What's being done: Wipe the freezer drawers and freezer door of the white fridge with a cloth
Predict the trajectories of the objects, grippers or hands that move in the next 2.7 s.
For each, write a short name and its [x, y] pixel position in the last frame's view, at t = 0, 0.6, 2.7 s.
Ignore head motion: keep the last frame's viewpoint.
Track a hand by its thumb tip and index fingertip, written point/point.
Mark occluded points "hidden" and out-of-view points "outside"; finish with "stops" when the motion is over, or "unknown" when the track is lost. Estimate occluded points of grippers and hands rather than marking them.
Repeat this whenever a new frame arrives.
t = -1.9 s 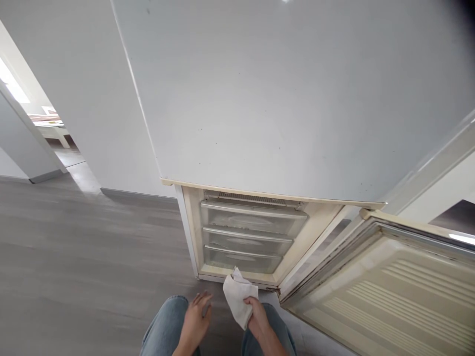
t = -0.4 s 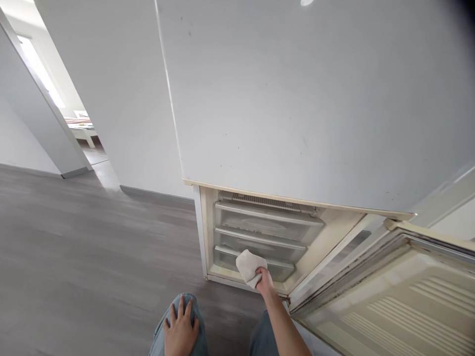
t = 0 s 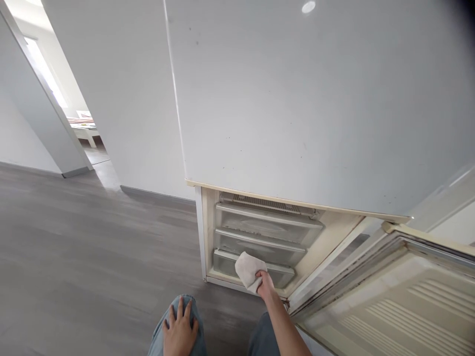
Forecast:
white cloth: [249, 270] [250, 279] [249, 298]
translucent freezer drawer: [252, 271] [253, 278] [253, 282]
left hand: [193, 318]/[190, 302] [193, 320]/[191, 303] [199, 313]/[201, 293]
right hand: [257, 274]/[258, 271] [258, 284]/[259, 278] [258, 300]/[260, 298]

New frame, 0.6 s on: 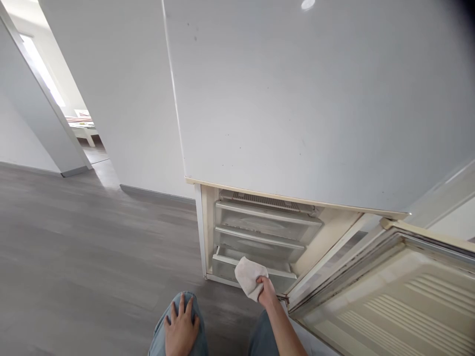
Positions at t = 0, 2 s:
white cloth: [249, 276] [249, 294]
left hand: [194, 316]/[191, 299] [200, 309]/[201, 290]
right hand: [257, 280]/[258, 275] [257, 296]/[260, 294]

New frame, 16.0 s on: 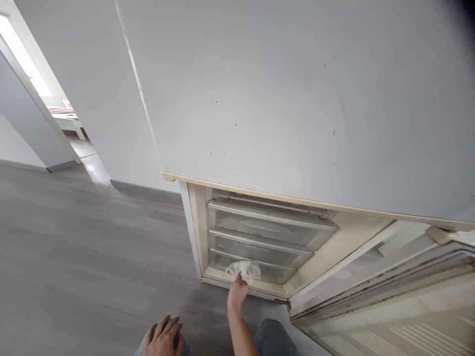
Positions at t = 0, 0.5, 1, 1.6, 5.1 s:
white cloth: [243, 270] [243, 267] [244, 264] [222, 271] [208, 261]
right hand: [242, 269]/[236, 273] [243, 265]/[240, 263] [238, 279]/[235, 266] [226, 282]/[214, 276] [207, 273]/[201, 261]

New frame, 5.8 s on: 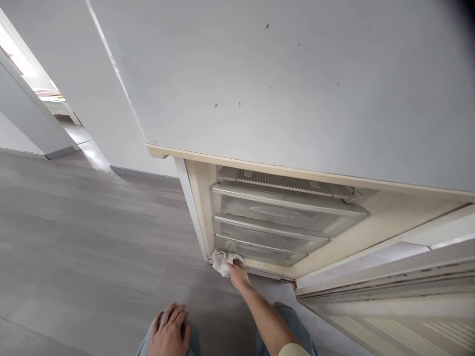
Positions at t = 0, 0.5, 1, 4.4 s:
white cloth: [225, 262] [270, 272] [280, 286] outside
left hand: [186, 322]/[190, 314] [187, 317]/[189, 309] [191, 310]/[194, 302] unknown
right hand: [233, 271]/[226, 262] [279, 281]/[268, 273] [285, 281]/[285, 280] outside

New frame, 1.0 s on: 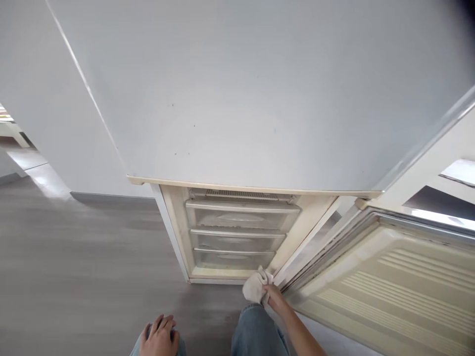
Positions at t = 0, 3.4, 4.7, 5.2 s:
white cloth: [256, 287] [398, 326] outside outside
right hand: [260, 281]/[260, 280] [430, 331]/[400, 312] [461, 226]/[453, 210] outside

